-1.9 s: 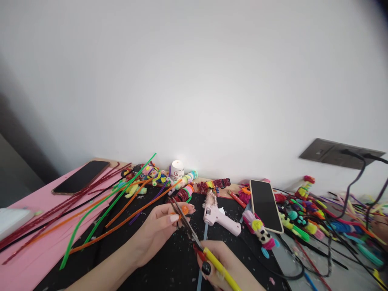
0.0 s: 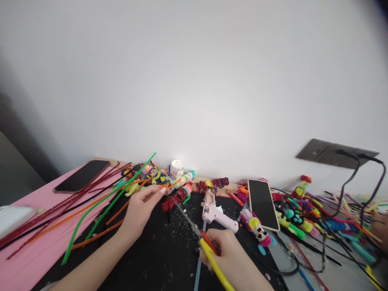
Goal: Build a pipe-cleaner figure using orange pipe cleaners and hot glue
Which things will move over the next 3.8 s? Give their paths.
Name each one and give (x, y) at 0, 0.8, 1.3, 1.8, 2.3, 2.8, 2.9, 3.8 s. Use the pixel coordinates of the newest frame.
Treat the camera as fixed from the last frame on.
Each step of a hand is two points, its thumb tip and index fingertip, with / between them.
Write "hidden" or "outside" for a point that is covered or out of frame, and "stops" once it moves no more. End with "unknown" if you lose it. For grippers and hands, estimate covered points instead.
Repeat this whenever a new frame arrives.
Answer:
scissors with yellow and red handles: (201, 238) (159, 240) stops
red tinsel pipe-cleaner figure with pink head: (177, 198) (177, 198) (177, 198) (177, 198) (177, 198) (177, 198) (179, 200) (190, 199)
small orange pipe-cleaner piece: (166, 188) (167, 193) (176, 217) (173, 202) (179, 218) (184, 221) (184, 235) (184, 235)
small orange pipe-cleaner piece: hidden hidden (183, 215) (177, 240) stops
left hand: (166, 190)/(167, 192) (166, 198)/(166, 202) (180, 217)/(178, 227) (172, 204)/(171, 213) (180, 217)/(175, 228) (173, 200)/(175, 191) (179, 202)/(179, 187) (181, 189)/(187, 189)
right hand: (197, 251)/(210, 262) (180, 214)/(175, 224) (184, 204)/(186, 213) (188, 213)/(185, 221) (185, 208)/(184, 214) (190, 217)/(187, 218) (191, 224)/(184, 227) (220, 218)/(216, 208)

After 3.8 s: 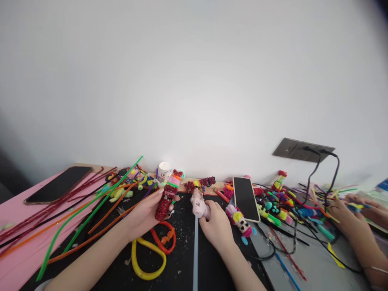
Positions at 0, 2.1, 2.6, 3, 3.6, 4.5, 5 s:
pale pink hot glue gun: (199, 206) hidden (209, 204) (209, 204) (207, 207) stops
red tinsel pipe-cleaner figure with pink head: (168, 196) (159, 201) (160, 201) (162, 200) (167, 201) (171, 204) (171, 204)
left hand: (167, 190)/(173, 190) (159, 187)/(168, 183) (160, 188)/(168, 183) (165, 192)/(168, 181) (170, 197)/(172, 186) (175, 203)/(177, 189) (175, 203)/(177, 189)

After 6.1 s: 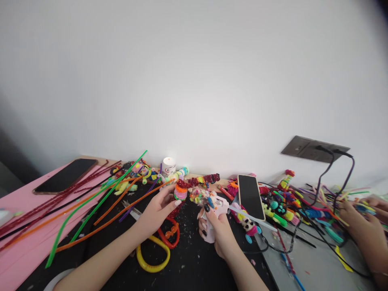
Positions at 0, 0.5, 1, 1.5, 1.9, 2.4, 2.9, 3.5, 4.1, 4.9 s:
pale pink hot glue gun: (212, 205) (206, 204) (201, 203) (204, 199) stops
red tinsel pipe-cleaner figure with pink head: (178, 201) (177, 198) (164, 186) (170, 192) (171, 194) (175, 200) (176, 204) (178, 214) (186, 223) (187, 222)
small orange pipe-cleaner piece: (173, 230) (173, 230) (173, 230) (175, 228) (194, 210) (195, 211) (194, 211) (203, 202) (206, 207) (201, 209)
left hand: (180, 199)/(180, 185) (178, 196)/(180, 183) (162, 181)/(163, 173) (169, 187)/(170, 178) (171, 188)/(173, 179) (175, 192)/(178, 183) (177, 194)/(181, 186) (182, 206)/(183, 192) (190, 217)/(191, 201) (190, 216)/(191, 201)

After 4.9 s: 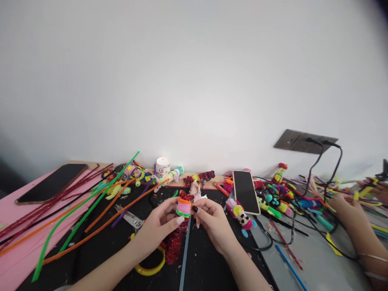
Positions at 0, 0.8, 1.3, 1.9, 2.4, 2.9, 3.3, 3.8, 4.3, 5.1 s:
left hand: (184, 216)/(185, 200) (184, 221)/(183, 198) (185, 223)/(181, 191) (184, 224)/(179, 191) (183, 223)/(181, 192) (183, 223)/(182, 193) (183, 222)/(182, 192) (184, 223)/(183, 193) stops
right hand: (193, 208)/(192, 207) (201, 204)/(203, 211) (201, 203)/(203, 214) (199, 205)/(202, 209) (200, 205)/(198, 216) stops

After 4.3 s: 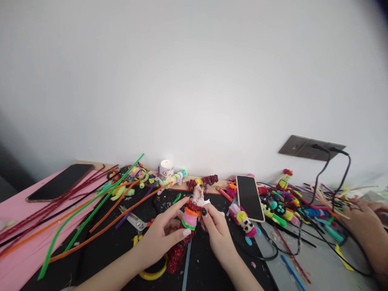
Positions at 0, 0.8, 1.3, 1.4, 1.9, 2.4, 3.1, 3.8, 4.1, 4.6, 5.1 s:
left hand: (188, 228)/(189, 199) (188, 227)/(189, 199) (187, 226)/(188, 199) (187, 226)/(187, 198) (186, 223)/(186, 196) (184, 219)/(183, 193) (186, 222)/(186, 197) stops

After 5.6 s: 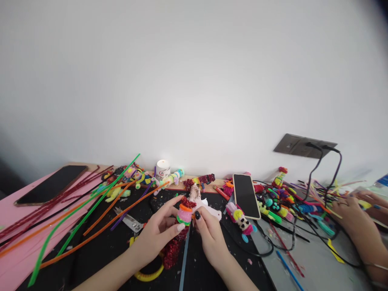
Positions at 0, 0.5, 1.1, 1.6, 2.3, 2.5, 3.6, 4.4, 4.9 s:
red tinsel pipe-cleaner figure with pink head: (181, 224) (180, 223) (180, 224) (181, 226) (182, 226) (182, 225) (179, 223) (152, 201) (165, 212)
left hand: (182, 221)/(183, 197) (181, 222)/(182, 198) (182, 222)/(182, 198) (183, 225)/(183, 200) (183, 224)/(183, 199) (183, 223)/(183, 199) (181, 220)/(181, 197) (150, 187)/(144, 174) (165, 201)/(165, 181)
right hand: (197, 213)/(194, 226) (201, 211)/(200, 225) (196, 214)/(196, 227) (196, 215)/(194, 228) (195, 216)/(193, 228) (195, 215)/(193, 227) (197, 212)/(196, 224) (188, 227)/(187, 233) (208, 217)/(207, 199)

